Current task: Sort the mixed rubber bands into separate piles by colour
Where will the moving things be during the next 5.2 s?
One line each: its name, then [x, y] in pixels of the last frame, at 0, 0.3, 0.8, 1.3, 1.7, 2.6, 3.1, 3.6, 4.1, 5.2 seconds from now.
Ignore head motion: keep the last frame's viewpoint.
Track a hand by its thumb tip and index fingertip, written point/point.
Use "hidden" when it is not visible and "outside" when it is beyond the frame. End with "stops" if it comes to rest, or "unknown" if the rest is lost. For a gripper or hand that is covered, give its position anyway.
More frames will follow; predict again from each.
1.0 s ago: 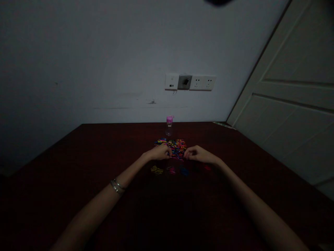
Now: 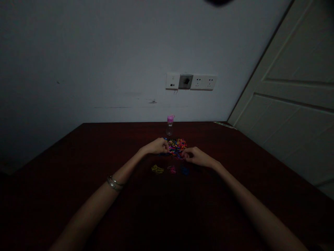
pink rubber band: [169, 149] [173, 154] [176, 154] [172, 164] [172, 168] hidden hidden hidden hidden hidden
red rubber band: hidden hidden hidden hidden hidden [175, 148] [181, 155] [205, 156] [204, 160] hidden
left hand: [168, 152]/[169, 154] [175, 154]/[174, 155] [176, 155]/[175, 155] [170, 164]/[171, 165] [175, 157]/[175, 157] [175, 149]/[175, 150] [180, 154]/[180, 156] [203, 156]/[203, 156] [189, 162]/[189, 162] [177, 138]/[176, 141]
right hand: [186, 159]/[182, 158] [179, 160]/[176, 155] [178, 158]/[179, 160] [181, 155]/[183, 158] [181, 155]/[183, 158] [192, 159]/[191, 159] [202, 153]/[199, 151] [208, 150]/[205, 149] [207, 152]/[203, 151] [199, 154]/[196, 153]

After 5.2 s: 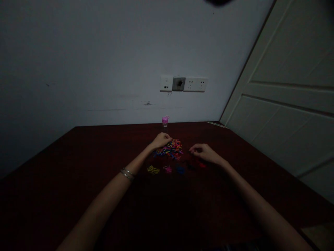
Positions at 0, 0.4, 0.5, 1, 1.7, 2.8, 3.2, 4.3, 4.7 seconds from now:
red rubber band: hidden hidden hidden hidden [173, 148] [174, 150] [172, 150] [195, 155] [196, 156]
left hand: [172, 139]/[171, 142] [154, 135]/[155, 139] [153, 136]/[154, 139] [152, 138]/[154, 140] [168, 148]/[170, 146] [172, 151]/[174, 153] [172, 150]/[173, 153] [193, 154]/[194, 152] [179, 142]/[179, 140]
right hand: [193, 153]/[190, 152] [179, 158]/[176, 157] [178, 158]/[175, 157] [177, 156]/[175, 157] [178, 151]/[178, 151] [177, 151]/[177, 151] [185, 153]/[182, 151] [202, 145]/[200, 144] [201, 147]/[199, 146]

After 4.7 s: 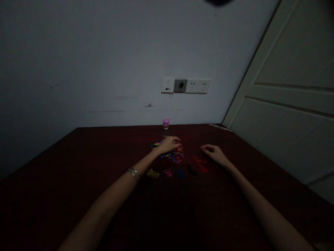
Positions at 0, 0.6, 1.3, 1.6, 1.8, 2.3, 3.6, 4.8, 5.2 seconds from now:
left hand: [180, 145]/[180, 143] [149, 136]/[150, 137] [147, 137]/[150, 139] [147, 137]/[150, 138] [147, 136]/[150, 138] [153, 138]/[154, 140] [166, 163]/[169, 165] [160, 152]/[161, 154] [161, 153]/[164, 152]
right hand: [204, 150]/[201, 149] [187, 162]/[182, 161] [180, 162]/[174, 161] [181, 161]/[174, 156] [180, 160]/[175, 153] [173, 171]/[166, 161] [184, 160]/[179, 157] [198, 157]/[194, 154] [193, 154]/[190, 153]

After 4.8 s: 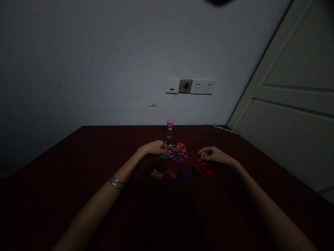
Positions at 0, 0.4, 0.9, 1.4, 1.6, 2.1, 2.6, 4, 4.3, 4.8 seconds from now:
pink rubber band: hidden hidden [169, 158] [171, 160] [170, 161] [170, 161] [170, 170] hidden hidden hidden
left hand: [164, 152]/[165, 154] [165, 154]/[168, 153] [167, 159]/[168, 159] [166, 159]/[168, 160] [165, 160]/[168, 160] [164, 160]/[167, 160] [165, 161]/[167, 162] [170, 142]/[169, 143] [173, 141]/[172, 142] [179, 145]/[179, 147]
right hand: [203, 159]/[199, 155] [197, 156]/[194, 155] [183, 158]/[178, 159] [178, 162]/[174, 162] [176, 164]/[173, 163] [174, 163]/[174, 162] [188, 156]/[188, 158] [194, 156]/[193, 157] [189, 156]/[186, 154] [179, 155]/[177, 152]

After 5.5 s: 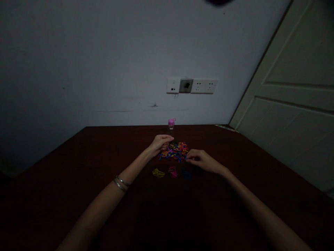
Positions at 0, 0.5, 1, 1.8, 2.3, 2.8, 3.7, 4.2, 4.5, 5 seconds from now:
black rubber band: [173, 141] [174, 143] [197, 164] hidden hidden hidden hidden hidden hidden hidden
left hand: [174, 139]/[173, 141] [175, 142]/[174, 144] [196, 161]/[196, 162] [171, 143]/[170, 146] [162, 139]/[162, 142] [163, 139]/[162, 143] [167, 158]/[170, 160] [167, 160]/[169, 160] [168, 158]/[169, 160] [190, 165]/[192, 167]
right hand: [188, 161]/[187, 162] [189, 165]/[188, 166] [198, 152]/[196, 154] [195, 167]/[190, 166] [195, 157]/[192, 156] [192, 156]/[192, 157] [176, 171]/[175, 171] [188, 158]/[185, 159] [197, 151]/[195, 152] [199, 151]/[197, 151]

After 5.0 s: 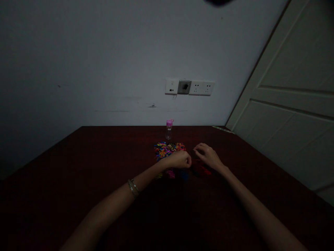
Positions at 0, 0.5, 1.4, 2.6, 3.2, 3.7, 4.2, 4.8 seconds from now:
left hand: [187, 165]/[189, 168] [184, 152]/[184, 154] [155, 140]/[156, 143] [156, 141]/[156, 145] [156, 142]/[157, 145] [160, 151]/[162, 147] [159, 148]/[160, 149] [158, 146]/[159, 147]
right hand: [196, 151]/[194, 152] [196, 152]/[194, 152] [185, 153]/[183, 150] [193, 158]/[191, 159] [195, 158]/[191, 160] [193, 153]/[189, 153] stops

